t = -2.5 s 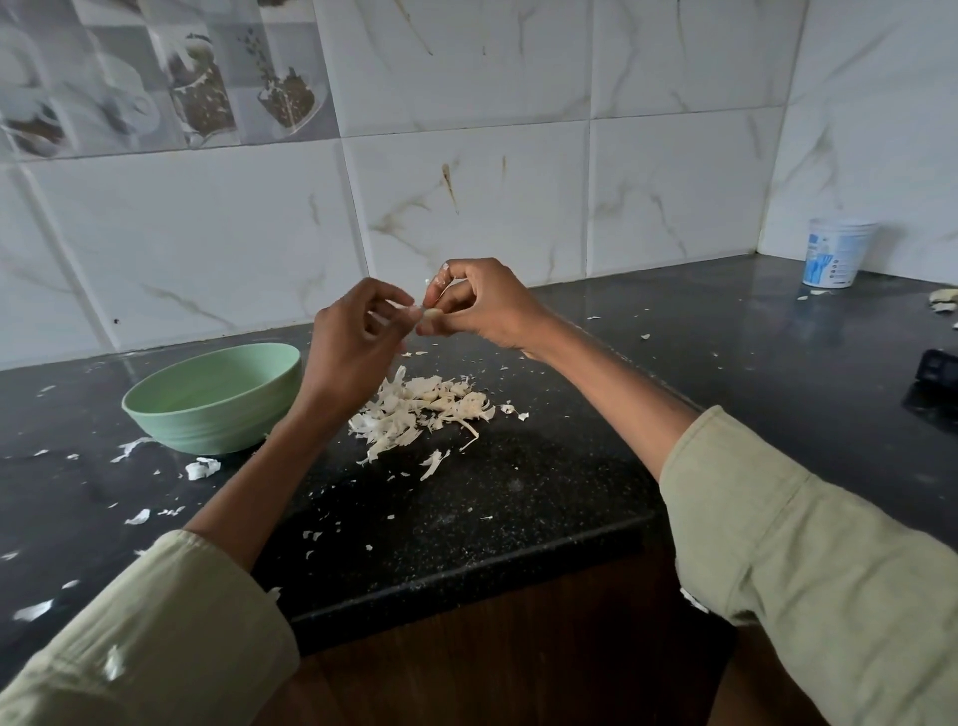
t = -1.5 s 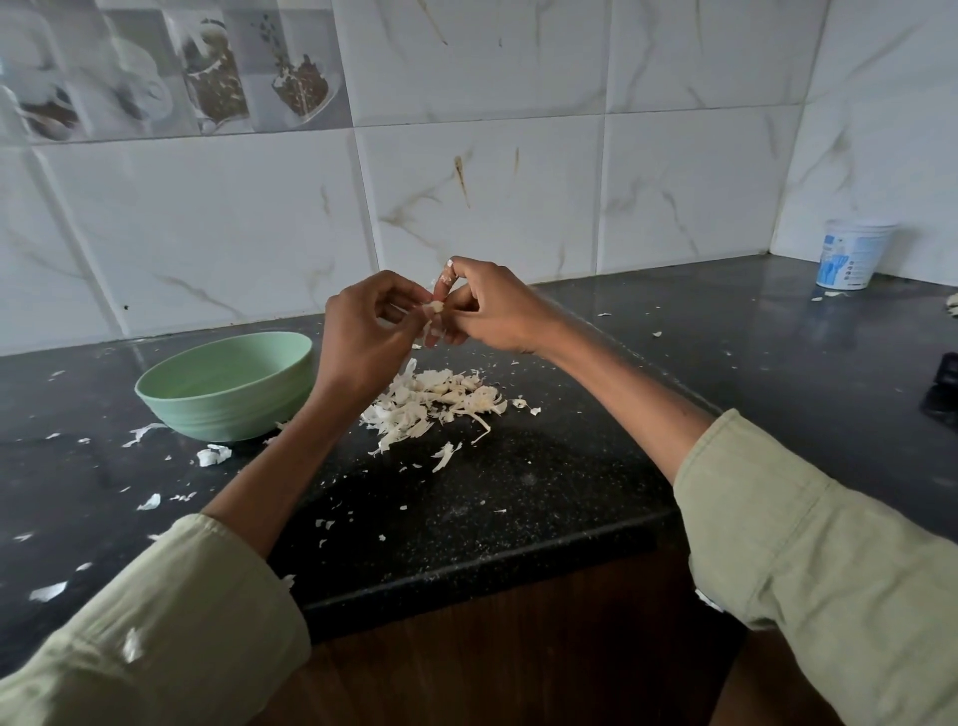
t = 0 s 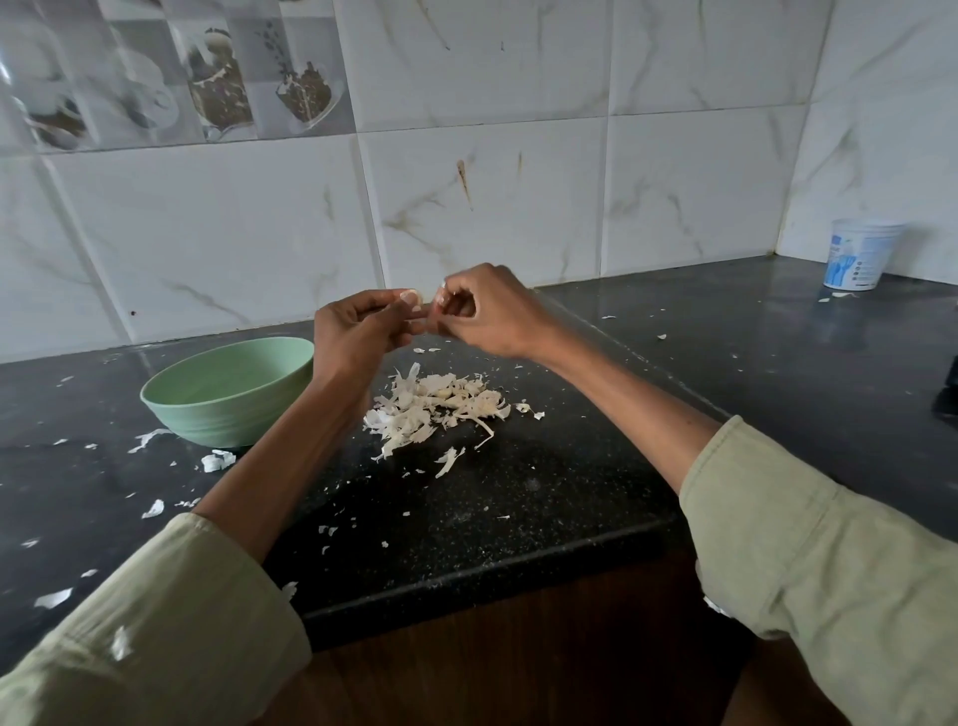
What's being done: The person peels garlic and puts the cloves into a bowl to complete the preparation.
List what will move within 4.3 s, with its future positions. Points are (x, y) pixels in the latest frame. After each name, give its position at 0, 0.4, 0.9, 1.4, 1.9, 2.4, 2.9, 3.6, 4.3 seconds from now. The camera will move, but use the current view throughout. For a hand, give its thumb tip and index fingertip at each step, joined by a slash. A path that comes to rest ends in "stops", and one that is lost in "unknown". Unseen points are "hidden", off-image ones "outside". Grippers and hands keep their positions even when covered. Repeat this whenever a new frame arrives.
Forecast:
small garlic clove: (409, 299) (385, 301) hidden hidden hidden hidden hidden hidden hidden
small garlic clove: hidden hidden (445, 382) (442, 355) (439, 329) hidden hidden (426, 319) (423, 315)
left hand: (413, 298)/(410, 302) (396, 300)/(407, 295) (300, 308)/(303, 338) (381, 296)/(383, 326) (440, 337)/(431, 320) (417, 345)/(416, 332) (407, 349)/(421, 342) (428, 321)/(418, 325) (409, 326)/(417, 325)
right hand: (432, 329)/(442, 326) (444, 343)/(451, 347) (444, 384)/(450, 372) (439, 357)/(440, 352) (446, 325)/(441, 316) (462, 360)/(468, 351) (455, 302)/(458, 306) (436, 318)/(440, 317) (432, 318)/(436, 317)

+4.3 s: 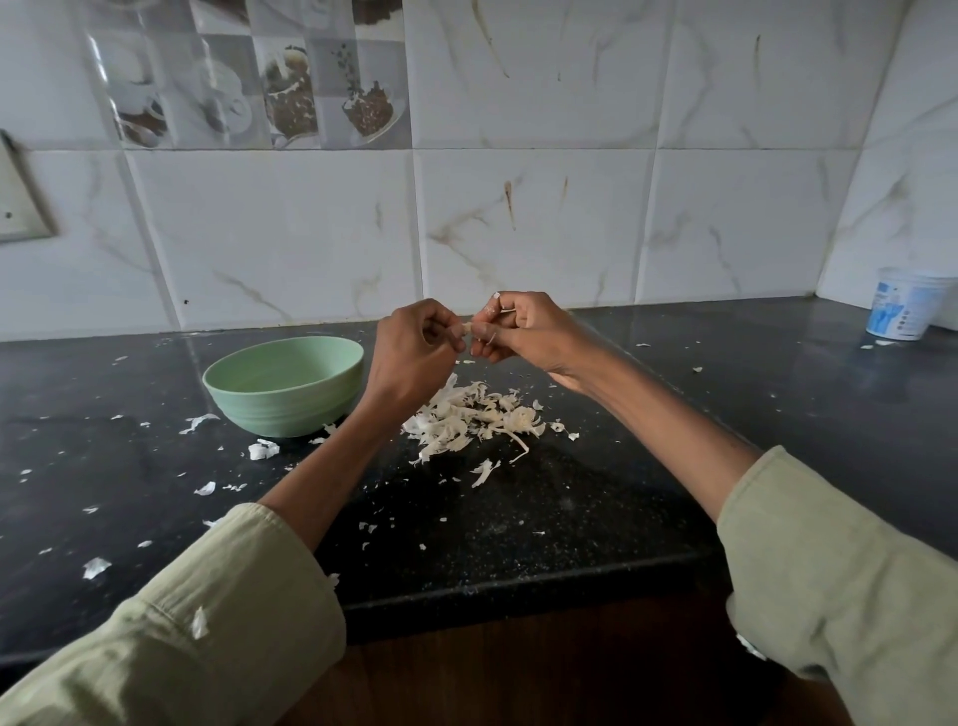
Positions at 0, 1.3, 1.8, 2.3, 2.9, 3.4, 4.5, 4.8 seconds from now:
small garlic clove: (467, 328) (477, 314) (470, 321) (474, 323) (473, 313) (469, 323) (450, 318) (463, 314)
left hand: (452, 337)/(460, 337) (483, 348)/(471, 333) (477, 338)/(465, 332) (481, 334)/(467, 330) (473, 324)/(468, 319) (472, 329)/(465, 322) (436, 330)/(450, 340) (449, 305)/(460, 334)
right hand: (475, 331)/(478, 331) (483, 316)/(486, 312) (470, 322)/(480, 320) (481, 308)/(483, 318) (468, 361)/(475, 378) (473, 326)/(490, 340) (457, 307)/(445, 321) (472, 295)/(467, 328)

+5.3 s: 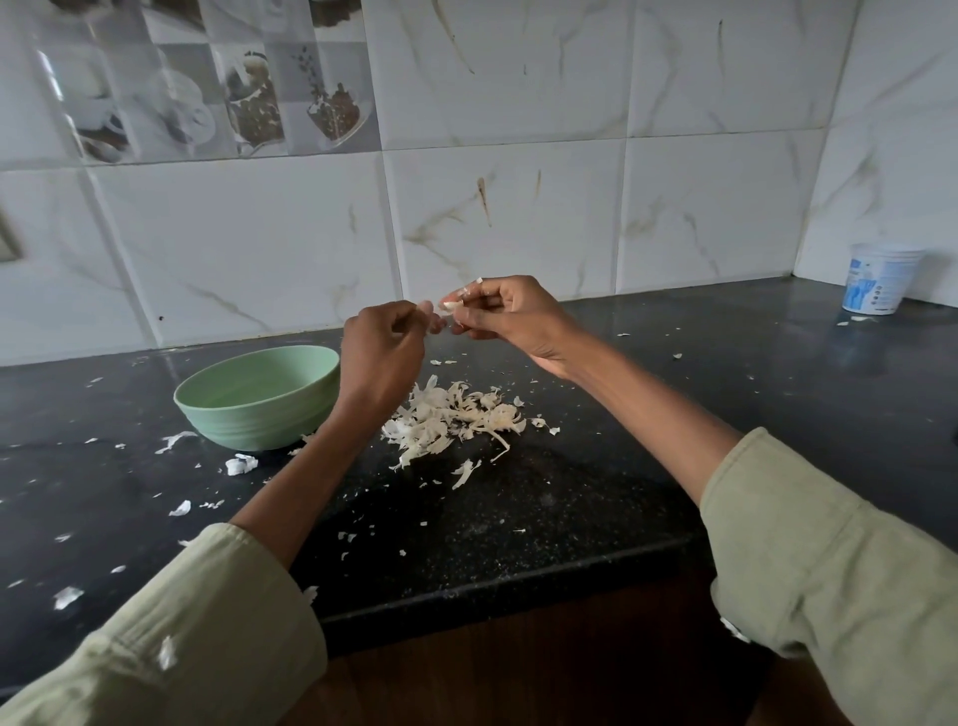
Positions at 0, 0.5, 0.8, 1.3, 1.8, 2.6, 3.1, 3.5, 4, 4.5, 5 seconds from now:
left hand: (424, 306)/(440, 327) (439, 306)/(434, 309) (437, 318)/(431, 312) (437, 326)/(431, 316) (432, 313)/(424, 318) (424, 312)/(430, 320) (435, 308)/(437, 303) (446, 307)/(436, 309) (452, 322)/(436, 305) (459, 314)/(443, 308) (459, 329)/(443, 316)
right hand: (459, 319)/(452, 303) (455, 325)/(456, 309) (452, 330)/(455, 306) (449, 323)/(458, 305) (442, 321)/(454, 312) (445, 318)/(450, 312) (454, 309)/(455, 303) (453, 312)/(455, 308) (455, 308)/(454, 307) (455, 309)/(457, 307) (455, 317)/(457, 327)

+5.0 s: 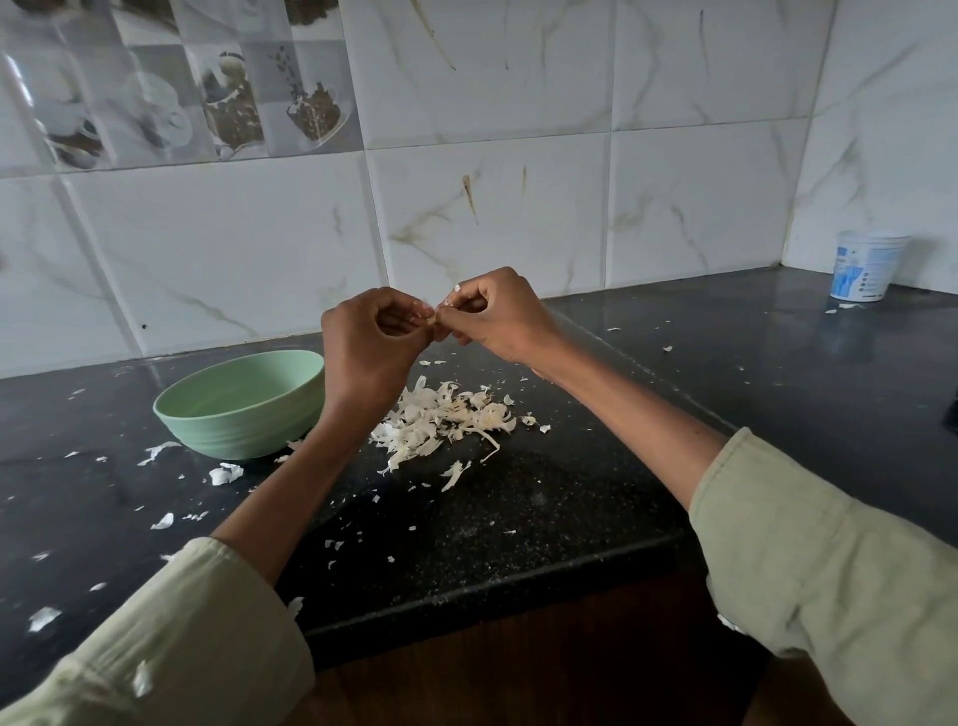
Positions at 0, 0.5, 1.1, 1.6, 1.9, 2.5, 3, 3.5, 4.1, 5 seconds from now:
small garlic clove: (434, 316) (429, 313) (436, 313) (435, 306) (425, 303) (431, 320) (429, 312) (409, 308) (386, 303) hidden
left hand: (445, 329)/(428, 315) (442, 320)/(426, 316) (439, 317)/(429, 317) (434, 306)/(426, 308) (423, 306)/(421, 304) (440, 323)/(430, 322) (433, 311)/(431, 320) (413, 304)/(433, 350) (356, 308)/(383, 319) (434, 354)/(431, 355)
right hand: (440, 316)/(444, 326) (435, 312)/(438, 323) (441, 314)/(441, 323) (449, 309)/(443, 315) (444, 315)/(439, 331) (433, 305)/(441, 335) (434, 290)/(439, 334) (428, 294)/(441, 343) (447, 272)/(459, 340) (455, 410)/(453, 401)

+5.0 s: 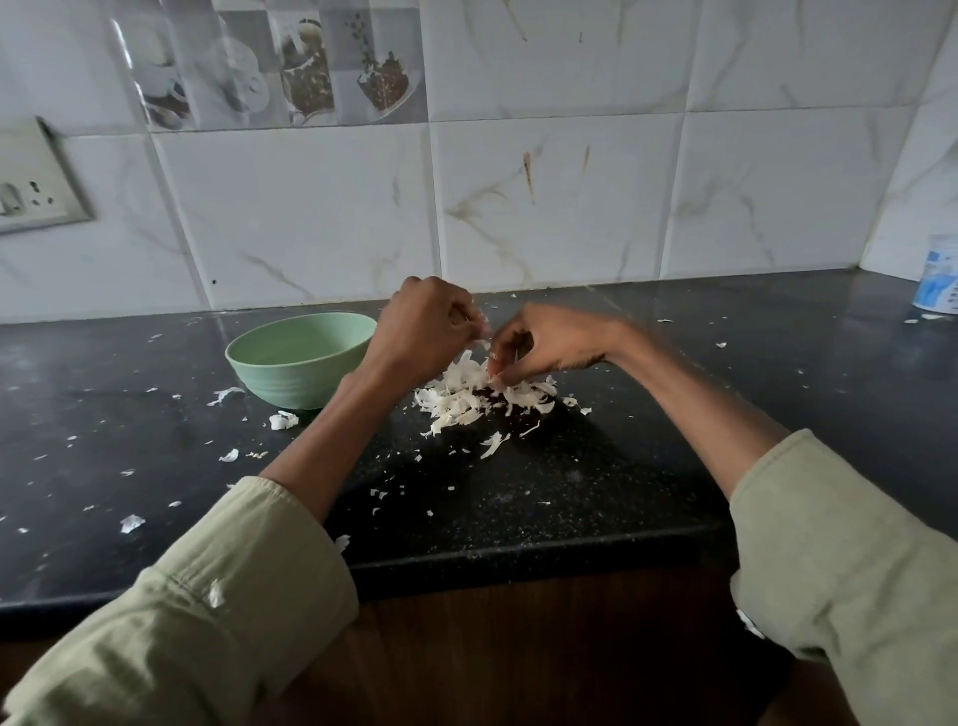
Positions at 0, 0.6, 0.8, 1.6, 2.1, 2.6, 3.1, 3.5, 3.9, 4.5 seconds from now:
small garlic clove: (495, 385) (505, 334) (502, 324) (491, 303) (526, 291) hidden hidden hidden (491, 328) (485, 303)
left hand: (482, 328)/(480, 329) (478, 311)/(486, 331) (502, 311)/(490, 337) (497, 321)/(474, 308) (473, 317)/(476, 331) (481, 347)/(479, 340) (477, 335)/(475, 337) (472, 324)/(470, 337) (487, 334)/(478, 338) (473, 311)/(472, 314)
right hand: (498, 384)/(496, 376) (509, 345)/(504, 326) (508, 340)/(507, 325) (498, 309)/(505, 308) (523, 295)/(527, 295) (521, 329)/(520, 316) (519, 354)/(526, 346) (528, 304)/(525, 307) (493, 331)/(500, 330) (493, 306)/(491, 299)

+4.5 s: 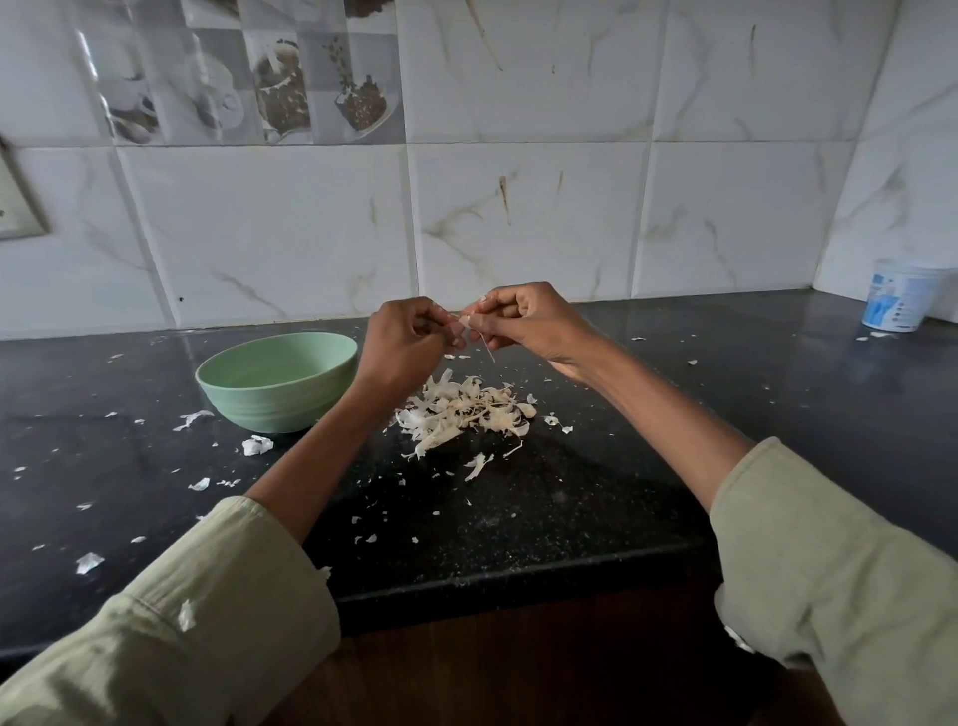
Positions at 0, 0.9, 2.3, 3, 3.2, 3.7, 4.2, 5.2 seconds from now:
left hand: (454, 331)/(453, 334) (451, 353)/(453, 356) (457, 354)/(460, 359) (473, 348)/(464, 351) (472, 337)/(462, 338) (465, 328)/(457, 332) (477, 325)/(455, 316) (482, 333)/(456, 319)
right hand: (474, 326)/(471, 319) (509, 364)/(509, 361) (505, 378)/(506, 369) (484, 332)/(488, 332) (478, 326)/(481, 323) (480, 327)/(479, 321) (478, 314)/(478, 312) (474, 315)/(484, 323)

